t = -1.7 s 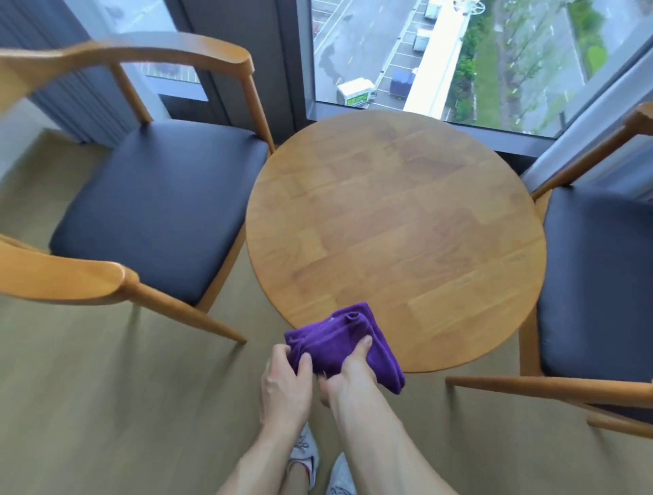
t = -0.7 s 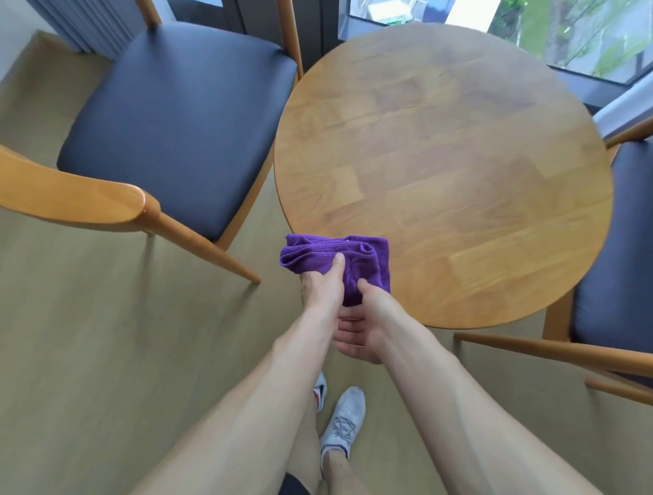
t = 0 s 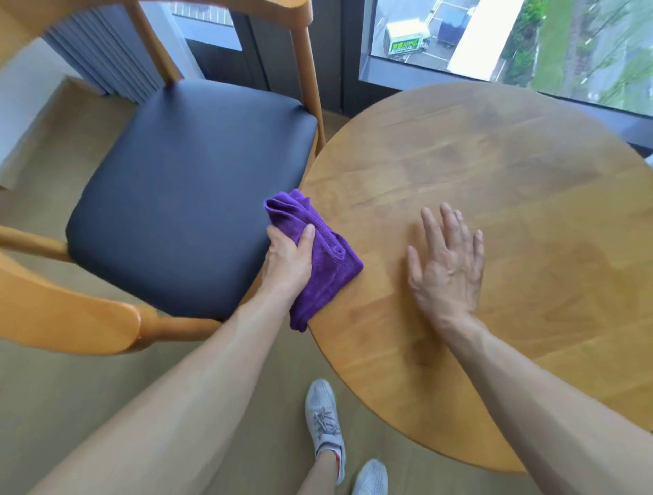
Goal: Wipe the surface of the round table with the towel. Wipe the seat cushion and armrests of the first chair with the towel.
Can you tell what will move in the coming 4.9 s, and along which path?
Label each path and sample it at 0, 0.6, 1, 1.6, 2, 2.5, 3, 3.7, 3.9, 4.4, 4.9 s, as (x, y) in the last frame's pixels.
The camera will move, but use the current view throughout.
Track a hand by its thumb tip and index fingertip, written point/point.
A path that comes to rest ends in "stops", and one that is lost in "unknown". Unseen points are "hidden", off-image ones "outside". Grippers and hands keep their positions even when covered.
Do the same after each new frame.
purple towel: (317, 255) (327, 189) (324, 196) (441, 103) (555, 121) (501, 105) (502, 190) (432, 277) (480, 359) (383, 241) (184, 98)
left hand: (308, 224)/(290, 236) (331, 164)/(316, 170) (329, 167)/(313, 178) (486, 72)/(443, 93) (623, 109)/(569, 116) (531, 87)/(511, 82) (546, 223)/(533, 192) (463, 329)/(451, 290) (479, 409)/(487, 362) (375, 248)/(389, 238) (167, 96)/(162, 85)
right hand: (413, 250)/(429, 212) (407, 238)/(432, 205) (408, 230)/(427, 200) (491, 160)/(491, 141) (547, 174)/(546, 149) (549, 169)/(543, 148) (548, 153)/(546, 142) (506, 205)/(515, 184) (482, 239)/(490, 212) (471, 216)/(485, 207) (268, 124)/(267, 118)

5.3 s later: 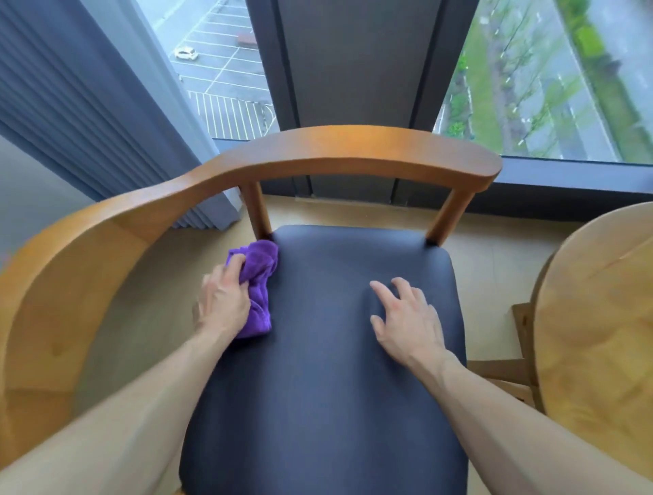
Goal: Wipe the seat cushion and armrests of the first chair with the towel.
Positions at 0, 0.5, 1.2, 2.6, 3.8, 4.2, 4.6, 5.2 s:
purple towel: (252, 286) (366, 268) (410, 245) (332, 314) (391, 337) (296, 256) (435, 273) (428, 284)
left hand: (245, 281)/(240, 260) (382, 279)/(371, 264) (416, 247)/(424, 228) (345, 330)/(342, 300) (391, 349)/(410, 313) (296, 253)/(285, 239) (438, 299)/(456, 272) (335, 278)/(336, 245)
right hand: (376, 313)/(375, 281) (395, 304)/(399, 290) (409, 317)/(411, 293) (420, 298)/(412, 279) (430, 319)/(421, 299) (442, 328)/(426, 301) (482, 278)/(484, 258) (393, 286)/(434, 259)

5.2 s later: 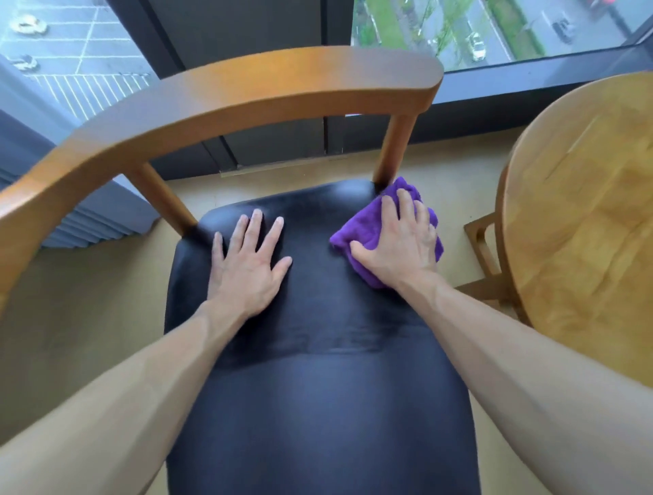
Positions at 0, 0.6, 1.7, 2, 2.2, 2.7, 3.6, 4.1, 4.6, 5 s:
purple towel: (388, 233) (318, 321) (339, 377) (360, 385) (352, 316) (435, 409) (442, 493) (420, 442) (310, 365) (419, 472)
left hand: (286, 255)/(277, 217) (287, 256)/(278, 217) (308, 277)/(310, 265) (371, 437)/(385, 389) (354, 344)/(371, 300) (428, 436)/(467, 423) outside (432, 492)/(443, 443) (309, 374)/(311, 336) outside/(436, 462)
right hand: (353, 245)/(387, 204) (309, 381)/(289, 331) (309, 378)/(332, 351) (433, 326)/(418, 304) (413, 292)/(396, 279) (454, 313)/(431, 300) (493, 394)/(458, 389) (456, 400)/(458, 392) (450, 397)/(447, 377) (426, 382)/(427, 350)

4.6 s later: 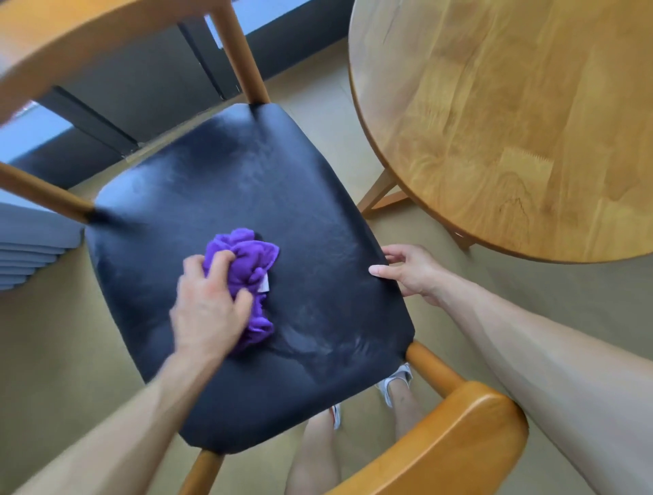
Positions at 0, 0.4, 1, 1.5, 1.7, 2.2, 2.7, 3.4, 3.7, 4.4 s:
purple towel: (240, 284) (352, 326) (353, 308) (348, 316) (231, 306) (340, 295) (222, 298) (132, 332) (318, 315) (178, 358)
left hand: (242, 291)/(231, 260) (354, 348)/(363, 314) (352, 325)/(356, 293) (345, 345)/(348, 314) (236, 310)/(223, 281) (337, 320)/(342, 283) (227, 302)/(205, 279) (129, 335)/(114, 320) (342, 316)/(316, 283) (168, 348)/(151, 324)
right hand: (370, 266)/(367, 253) (345, 261)/(349, 239) (340, 245)/(345, 231) (343, 232)/(349, 217) (343, 230)/(351, 213) (343, 233)/(354, 190) (337, 235)/(303, 198) (334, 235)/(292, 210) (341, 228)/(291, 210) (339, 220)/(293, 210)

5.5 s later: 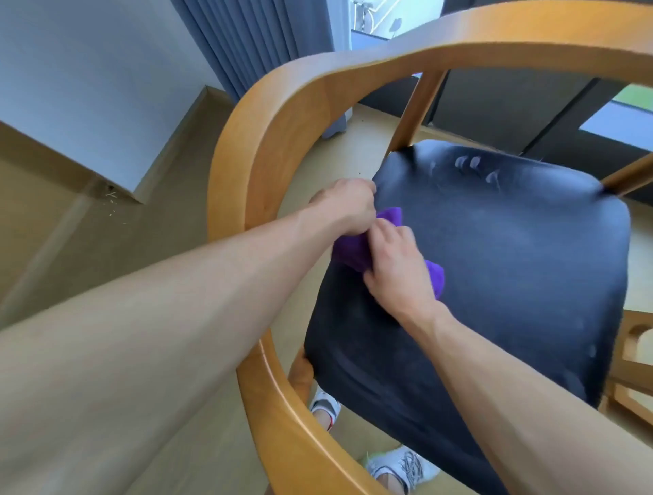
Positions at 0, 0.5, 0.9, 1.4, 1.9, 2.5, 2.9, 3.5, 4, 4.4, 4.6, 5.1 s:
purple towel: (383, 250) (395, 384) (407, 348) (426, 381) (376, 317) (531, 300) (483, 271) (463, 212) (479, 171) (543, 244) (608, 324) (497, 294)
left hand: (360, 202)/(367, 194) (391, 229)/(390, 212) (372, 261)/(388, 216) (373, 263)/(390, 212) (373, 264)/(389, 213) (371, 257)/(394, 209) (373, 254)/(395, 205) (402, 196)/(414, 182) (395, 166)/(421, 161) (412, 173)/(420, 171) (408, 195)/(415, 182) (435, 209)/(436, 200)
right hand: (379, 269)/(367, 234) (381, 406)/(385, 421) (406, 365)/(380, 358) (423, 403)/(406, 395) (360, 330)/(343, 310) (510, 294)/(547, 275) (482, 290)/(480, 255) (444, 221)/(445, 192) (467, 165)/(468, 150) (529, 249)/(518, 235) (585, 337)/(588, 300) (516, 274)/(521, 269)

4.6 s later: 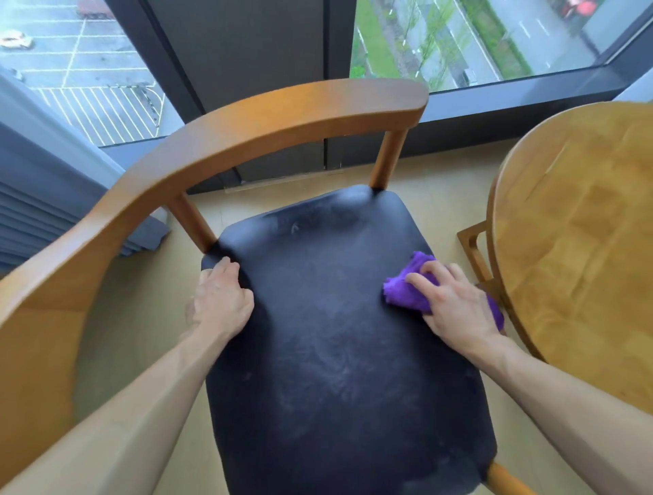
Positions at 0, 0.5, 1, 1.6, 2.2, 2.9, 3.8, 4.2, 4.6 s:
purple towel: (434, 293) (351, 336) (348, 317) (372, 305) outside outside outside outside outside
left hand: (236, 293)/(236, 274) (263, 293)/(263, 280) (353, 282)/(349, 269) (337, 288)/(346, 270) outside outside outside outside outside/(510, 474)
right hand: (430, 311)/(412, 284) (352, 310)/(353, 304) (374, 274)/(339, 277) (413, 297)/(402, 283) outside outside outside outside outside

